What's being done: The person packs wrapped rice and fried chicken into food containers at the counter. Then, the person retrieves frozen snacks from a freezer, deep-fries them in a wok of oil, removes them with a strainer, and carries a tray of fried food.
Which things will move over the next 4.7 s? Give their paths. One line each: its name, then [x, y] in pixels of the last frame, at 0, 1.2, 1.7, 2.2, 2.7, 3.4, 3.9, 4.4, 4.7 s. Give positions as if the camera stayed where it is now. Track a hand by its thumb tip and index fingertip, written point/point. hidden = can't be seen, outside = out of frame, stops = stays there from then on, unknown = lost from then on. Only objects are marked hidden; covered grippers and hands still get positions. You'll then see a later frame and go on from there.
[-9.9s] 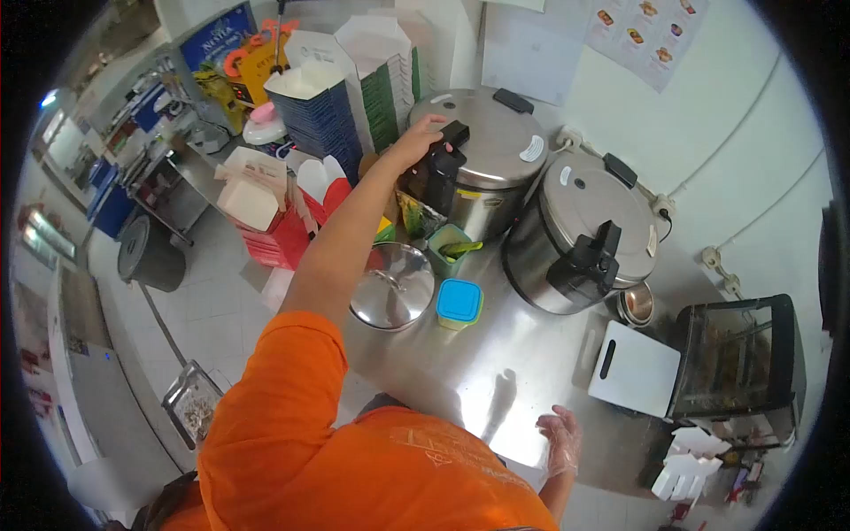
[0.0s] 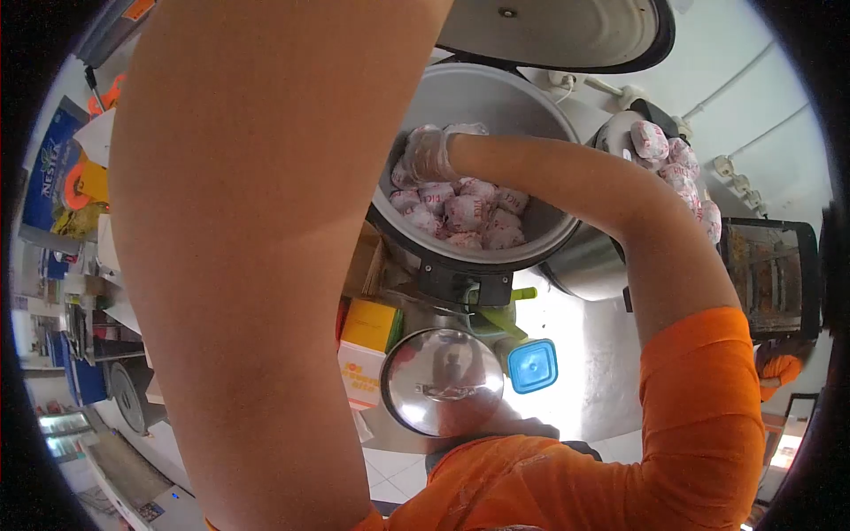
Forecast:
steel rice cooker lid with black handle: hidden hidden hidden hidden [529, 165] [577, 173] stops
paper-wrapped rice ball: hidden hidden hidden hidden [622, 459] [702, 476] [675, 439] [704, 403] [726, 396]
paper-wrapped rice ball: hidden hidden hidden hidden [650, 488] [708, 499] [716, 447] [713, 384] hidden
paper-wrapped rice ball: [709, 220] [709, 220] [709, 220] [709, 220] [709, 220] [764, 273] [682, 422] [709, 386] [729, 381]

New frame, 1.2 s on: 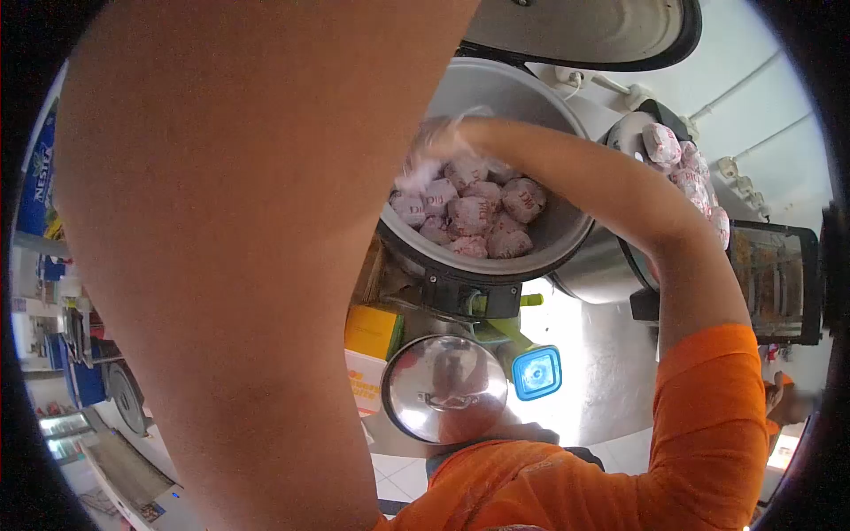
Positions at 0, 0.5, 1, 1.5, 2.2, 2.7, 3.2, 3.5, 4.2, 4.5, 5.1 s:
steel rice cooker lid with black handle: hidden hidden hidden [535, 165] [572, 170] stops
paper-wrapped rice ball: hidden hidden hidden [625, 466] [701, 478] [674, 441] [704, 405] [725, 398] [727, 379] stops
paper-wrapped rice ball: hidden hidden hidden [651, 495] [706, 501] [715, 450] [712, 385] hidden hidden hidden [712, 386]
paper-wrapped rice ball: [717, 226] [717, 226] [717, 226] [717, 226] [771, 283] [682, 424] [709, 388] [729, 383] [725, 388] [743, 386] [729, 372]

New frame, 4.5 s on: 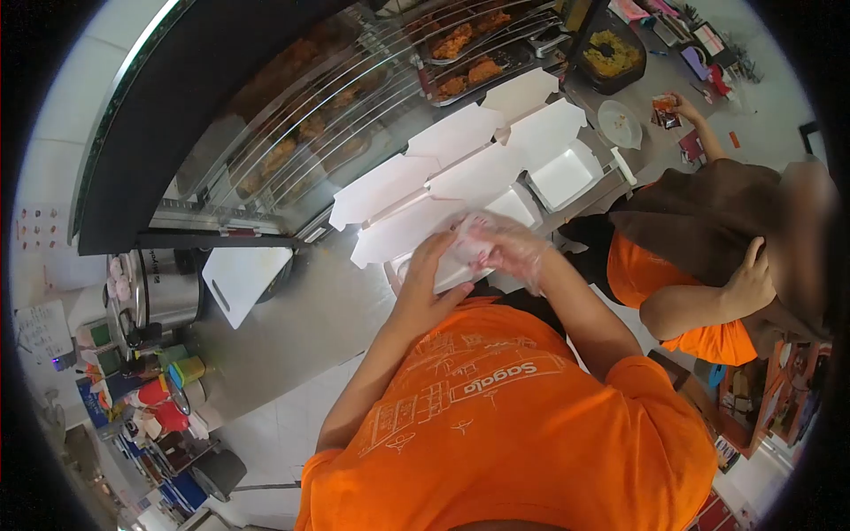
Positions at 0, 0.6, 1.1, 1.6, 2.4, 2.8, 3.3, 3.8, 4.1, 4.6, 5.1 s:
paper-wrapped rice ball: [473, 240] [553, 188] hidden hidden hidden hidden hidden hidden hidden hidden hidden
paper-wrapped rice ball: [126, 280] [126, 280] [126, 280] [125, 280] [343, 231] [386, 226] hidden hidden hidden hidden [385, 227]
paper-wrapped rice ball: [116, 267] [116, 267] [116, 267] [116, 267] [116, 267] [116, 267] [116, 267] [113, 266] [102, 283] [109, 292] [171, 329]
paper-wrapped rice ball: [112, 287] [112, 287] [112, 287] [112, 287] [112, 287] [112, 287] [112, 287] [112, 287] [112, 287] [114, 285] [182, 333]
left hand: [461, 282]/[446, 238] [380, 307]/[365, 289] [134, 344]/[127, 347] [129, 290]/[120, 276] [358, 274]/[342, 244] [367, 289]/[362, 263] [128, 297]/[119, 304] [120, 264]/[113, 258] [103, 283]/[95, 276] [115, 287]/[108, 278] [179, 340]/[172, 306]
right hand: [474, 228]/[466, 216] [548, 196]/[535, 193] [556, 213]/[562, 194] [324, 323]/[327, 306] [326, 256]/[333, 217] [391, 243]/[382, 234] [328, 246]/[325, 225] [282, 301]/[294, 284] [284, 307]/[299, 287] [279, 306]/[295, 287] [216, 362]/[202, 302]

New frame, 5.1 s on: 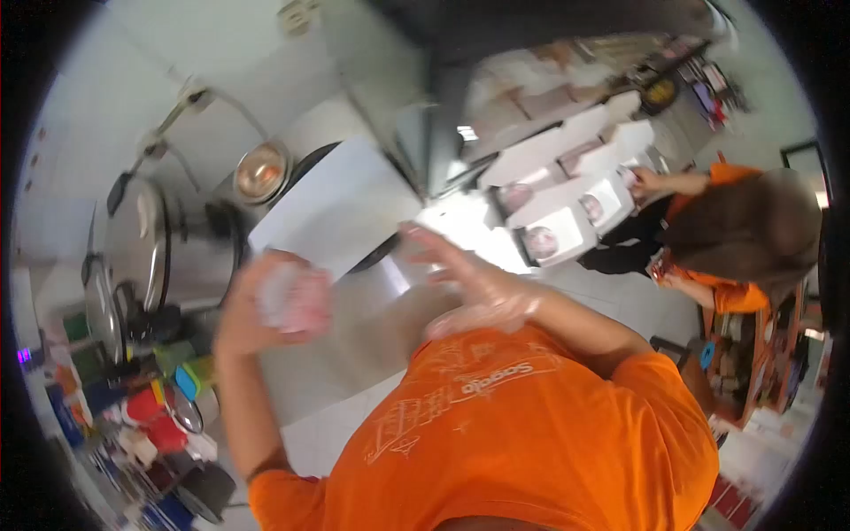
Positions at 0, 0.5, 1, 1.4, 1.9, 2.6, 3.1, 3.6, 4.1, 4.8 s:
paper-wrapped rice ball: [282, 295] [596, 189] [627, 201] [623, 148] [646, 100] hidden hidden hidden hidden hidden
paper-wrapped rice ball: [308, 300] [645, 172] [590, 167] hidden hidden hidden hidden hidden hidden hidden
white cutting board: [335, 212] [335, 212] [335, 212] [335, 212] [335, 212] [335, 212] [324, 214] [327, 267] [381, 333] [412, 300]
sliding glass door of food warmer: [518, 96] [518, 96] [518, 96] [518, 96] [518, 96] [518, 96] [518, 96] [545, 88] [640, 74] [656, 80]
left hand: [304, 313]/[289, 252] [609, 190]/[602, 175] [635, 216]/[629, 198] [633, 156]/[614, 148] [640, 156]/[635, 146] [391, 273]/[385, 286] [274, 291]/[286, 283] [282, 348]/[293, 340] [342, 411]/[352, 403] [367, 367]/[376, 364]
right hand: [439, 331]/[414, 234] [642, 167]/[630, 156] [584, 169]/[575, 154] [624, 141]/[604, 136] [645, 112]/[637, 93] [634, 126]/[625, 122] [480, 144]/[492, 144] [473, 150]/[482, 147] [568, 104]/[573, 113] [454, 107]/[445, 90]

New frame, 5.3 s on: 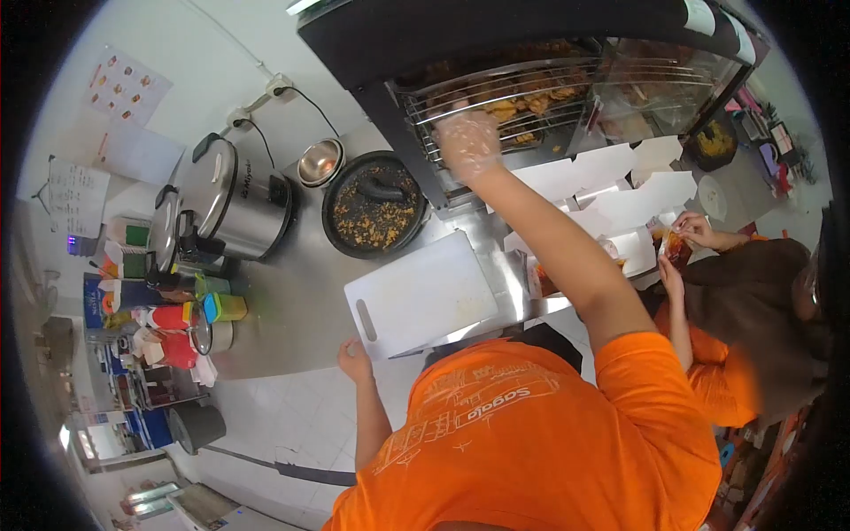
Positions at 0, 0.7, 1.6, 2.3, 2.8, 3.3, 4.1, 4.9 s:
fried chicken piece: [454, 130] [347, 217] [340, 216] [340, 216] [342, 218] stops
black stone pestle: [381, 189] [381, 189] [343, 197] [348, 185] [362, 184] [377, 183] [344, 212] hidden
left hand: [357, 341]/[354, 342] [320, 359]/[318, 357] [347, 422]/[342, 418] [363, 434]/[365, 433] [357, 436]/[357, 435] [368, 440]/[370, 438] [362, 435]/[365, 434] [369, 443]/[373, 441]
right hand: [444, 134]/[447, 130] [353, 229]/[344, 215] [325, 206]/[341, 191] [333, 195]/[345, 180] [355, 215]/[334, 214] [362, 183]/[368, 170] [330, 217]/[341, 197] [353, 233]/[325, 208]

